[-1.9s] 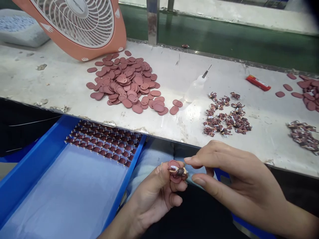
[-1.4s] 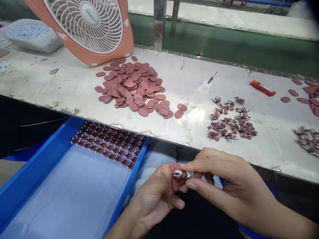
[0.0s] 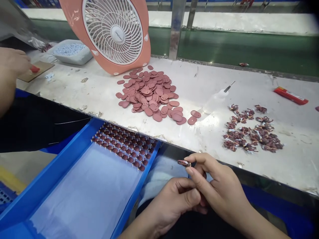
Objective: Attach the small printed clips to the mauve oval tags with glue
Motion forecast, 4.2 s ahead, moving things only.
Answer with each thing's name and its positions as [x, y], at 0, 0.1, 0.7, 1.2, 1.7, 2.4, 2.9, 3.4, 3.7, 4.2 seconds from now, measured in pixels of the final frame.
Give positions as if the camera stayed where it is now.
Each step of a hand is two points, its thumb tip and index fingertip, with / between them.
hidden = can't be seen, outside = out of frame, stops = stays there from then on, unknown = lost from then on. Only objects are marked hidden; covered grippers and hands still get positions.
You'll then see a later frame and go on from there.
mauve oval tag: hidden hidden [193, 181] [193, 181] [194, 182] [193, 179] [192, 180] [191, 180] [189, 179] [187, 176]
small printed clip: [184, 163] [183, 165] [207, 176] [202, 179] [201, 183] [197, 184] [195, 185] [196, 187] [194, 183] [192, 178]
left hand: [201, 193]/[210, 199] [205, 196]/[211, 199] [187, 175]/[200, 185] [188, 175]/[196, 188] [191, 178]/[198, 184] [191, 174]/[195, 179] [193, 181]/[193, 179] [193, 179]/[193, 177] [186, 175]/[192, 181] [183, 171]/[191, 177]
right hand: [190, 167]/[185, 164] [189, 168]/[185, 164] [209, 188]/[199, 181] [207, 192]/[196, 185] [207, 195]/[195, 193] [205, 190]/[201, 197] [202, 192]/[199, 199] [204, 194]/[203, 200] [208, 205]/[195, 176] [204, 186]/[191, 174]

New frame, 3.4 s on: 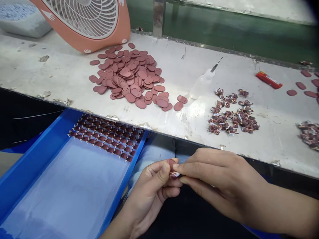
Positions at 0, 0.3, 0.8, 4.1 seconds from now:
mauve oval tag: [172, 168] [169, 167] [166, 164] [36, 130]
small printed clip: [175, 175] [173, 171] [169, 167] [32, 128]
left hand: [176, 166]/[177, 164] [169, 163]/[175, 168] [165, 159]/[174, 164] [123, 124]/[114, 111]
right hand: [185, 179]/[185, 185] [188, 191]/[175, 163] [185, 172]/[172, 161] [192, 95]/[212, 79]

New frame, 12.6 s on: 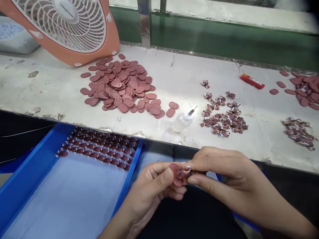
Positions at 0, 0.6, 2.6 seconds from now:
mauve oval tag: [176, 174] [170, 178] [149, 171]
left hand: [174, 168]/[183, 176] [173, 171]/[183, 174] [173, 177]/[184, 172]
right hand: [191, 179]/[181, 176] [190, 185]/[182, 190] unknown

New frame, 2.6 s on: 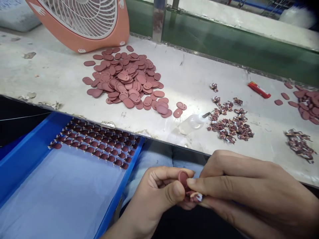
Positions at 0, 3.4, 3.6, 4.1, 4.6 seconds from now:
clear needle-tip glue bottle: [192, 124] [192, 124] [191, 127] [192, 145] [209, 147]
mauve oval tag: [184, 182] [59, 149] stops
small printed clip: [195, 197] [56, 147] stops
mauve oval tag: hidden hidden [130, 120] [158, 157] [182, 165]
left hand: [187, 183]/[195, 177] [117, 124]/[110, 107] [136, 138]/[137, 119] [154, 153]/[160, 156] [186, 186]/[175, 158]

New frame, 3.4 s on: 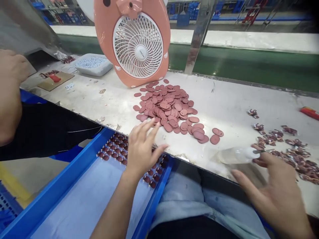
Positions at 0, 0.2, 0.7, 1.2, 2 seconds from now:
clear needle-tip glue bottle: [235, 156] [236, 157] [249, 182] [264, 186] hidden
mauve oval tag: hidden [172, 143] [209, 187] [237, 202] [220, 190]
left hand: [160, 145]/[154, 130] [176, 160]/[178, 142] [204, 182]/[210, 185] [247, 229]/[229, 192] [212, 187]/[219, 179]

